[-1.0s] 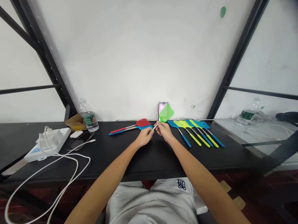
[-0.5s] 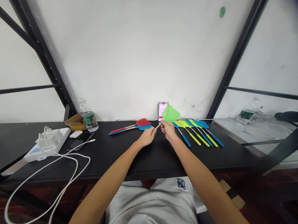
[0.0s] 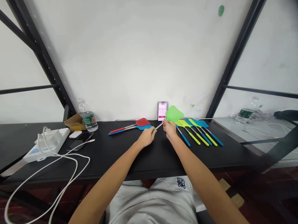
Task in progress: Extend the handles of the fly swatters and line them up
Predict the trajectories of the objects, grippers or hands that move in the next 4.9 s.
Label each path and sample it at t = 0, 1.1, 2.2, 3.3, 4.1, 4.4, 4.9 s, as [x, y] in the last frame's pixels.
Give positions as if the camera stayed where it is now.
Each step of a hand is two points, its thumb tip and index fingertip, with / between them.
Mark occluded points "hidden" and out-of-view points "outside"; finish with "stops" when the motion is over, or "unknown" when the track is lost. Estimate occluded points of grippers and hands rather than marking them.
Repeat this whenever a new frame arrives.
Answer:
green fly swatter: [171, 116] [170, 114] [178, 115] [185, 117] [176, 117] [173, 117] [171, 117]
left hand: [156, 131]/[156, 133] [156, 129]/[155, 134] [155, 132]/[154, 135] [149, 135]/[144, 138] [150, 133]/[148, 137] stops
right hand: [164, 117]/[163, 122] [160, 118]/[162, 123] [169, 116]/[169, 121] [179, 117]/[177, 121] [166, 119]/[164, 123] [161, 119]/[160, 123] [173, 115]/[173, 121]

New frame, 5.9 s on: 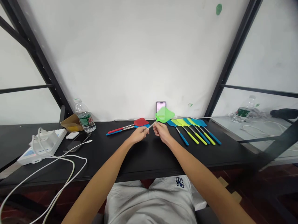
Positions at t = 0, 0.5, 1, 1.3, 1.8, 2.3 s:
green fly swatter: [162, 117] [165, 109] [170, 99] [210, 105] [211, 128] [205, 122]
left hand: [150, 128]/[149, 134] [154, 133]/[152, 138] [153, 133]/[152, 136] [146, 131]/[145, 135] [146, 131]/[145, 135] [137, 128]/[136, 126]
right hand: [154, 122]/[154, 127] [153, 123]/[153, 128] [166, 119]/[164, 123] [209, 121]/[211, 123] [216, 133]/[218, 134] [209, 123]/[210, 124]

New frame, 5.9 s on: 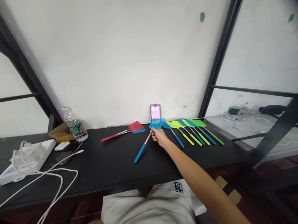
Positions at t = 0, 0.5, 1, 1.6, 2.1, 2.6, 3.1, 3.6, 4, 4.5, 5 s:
blue fly swatter: [155, 125] [156, 123] [156, 124] [157, 122] [168, 117] [192, 120] [169, 120] [163, 121] [163, 122] [156, 125] [156, 123]
blue handle grip: [140, 153] [132, 152] hidden hidden [148, 133] [140, 135] [136, 137] [129, 142] stops
telescopic metal rod: [148, 138] [147, 132] [148, 132] [149, 131] [157, 126] [176, 124] [150, 132] [147, 136] stops
right hand: [151, 128]/[152, 132] [150, 126]/[150, 130] [149, 128]/[150, 131] [151, 125]/[153, 127] [153, 124]/[153, 129] [174, 119]/[173, 123] [152, 128]/[152, 131] [147, 131]/[147, 135] [156, 123]/[154, 128] [150, 127]/[149, 132] [153, 124]/[152, 129]

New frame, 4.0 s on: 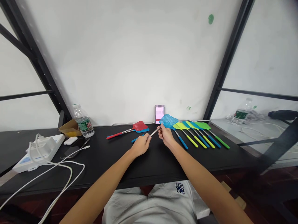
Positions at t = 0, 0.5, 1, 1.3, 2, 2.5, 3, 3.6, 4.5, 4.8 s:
blue fly swatter: [167, 122] [160, 125] [161, 123] [157, 125] [165, 124] [159, 132] stops
blue handle grip: [134, 141] [134, 141] [134, 141] [134, 141] [134, 141] [134, 141] [134, 141] [137, 139] [141, 136] [141, 136]
telescopic metal rod: [154, 133] [152, 134] [152, 133] [138, 155] [150, 136] [150, 138] [150, 139] [153, 141] [144, 144] [144, 142]
left hand: [151, 138]/[150, 142] [152, 137]/[151, 141] [153, 136]/[151, 141] [152, 135]/[152, 139] [152, 137]/[148, 143] [153, 139]/[151, 143] [154, 141]/[151, 144] [149, 143]/[148, 144] [141, 137]/[137, 135] [140, 137]/[137, 139]
right hand: [160, 123]/[158, 128] [155, 126]/[153, 132] [157, 123]/[156, 129] [154, 126]/[154, 132] [161, 127]/[163, 130] [162, 130]/[166, 131] [151, 133]/[155, 138] [159, 137]/[161, 140] [151, 145]/[153, 140] [151, 141]/[152, 143]

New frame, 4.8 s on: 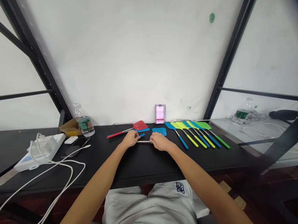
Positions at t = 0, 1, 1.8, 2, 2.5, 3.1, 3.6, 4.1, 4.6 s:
blue fly swatter: [159, 131] [159, 131] [159, 131] [159, 131] [159, 131] [158, 131] [157, 128] [170, 119] [169, 118]
telescopic metal rod: [145, 142] [151, 132] [152, 139] [153, 137] [153, 137] [146, 127] [147, 125] [156, 128] [156, 127]
red fly swatter: [136, 127] [136, 126] [140, 132] stops
left hand: [140, 137]/[138, 138] [139, 134]/[141, 132] [147, 138]/[147, 140] [146, 137]/[147, 138] [146, 138]/[147, 138] [142, 132]/[141, 136] [143, 132]/[142, 135] [148, 136]/[148, 139] [148, 136]/[148, 139]
right hand: [151, 140]/[153, 142] [155, 133]/[158, 138] [151, 139]/[154, 141] [153, 138]/[155, 140] [154, 138]/[156, 141] [156, 133]/[167, 132] [160, 127]/[163, 131] [167, 121]/[168, 122] [166, 121]/[166, 122]

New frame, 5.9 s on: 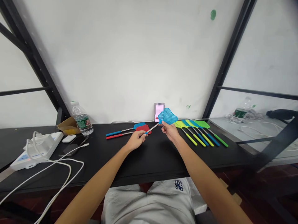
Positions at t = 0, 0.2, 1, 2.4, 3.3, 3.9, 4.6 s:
blue fly swatter: [165, 118] [166, 118] [166, 117] [173, 117] [165, 118] [161, 121] [160, 118]
blue handle grip: [144, 134] [144, 134] [148, 133] [149, 132] hidden hidden [134, 152]
left hand: [146, 135]/[148, 137] [146, 135]/[148, 136] [150, 134]/[150, 138] [150, 133]/[147, 138] [150, 134]/[149, 136] [151, 132]/[149, 137] [151, 130]/[149, 136]
right hand: [162, 121]/[162, 125] [162, 122]/[162, 125] [157, 121]/[156, 125] [163, 118]/[161, 123] [155, 125]/[154, 129] [150, 126]/[154, 131] [151, 126]/[152, 132]

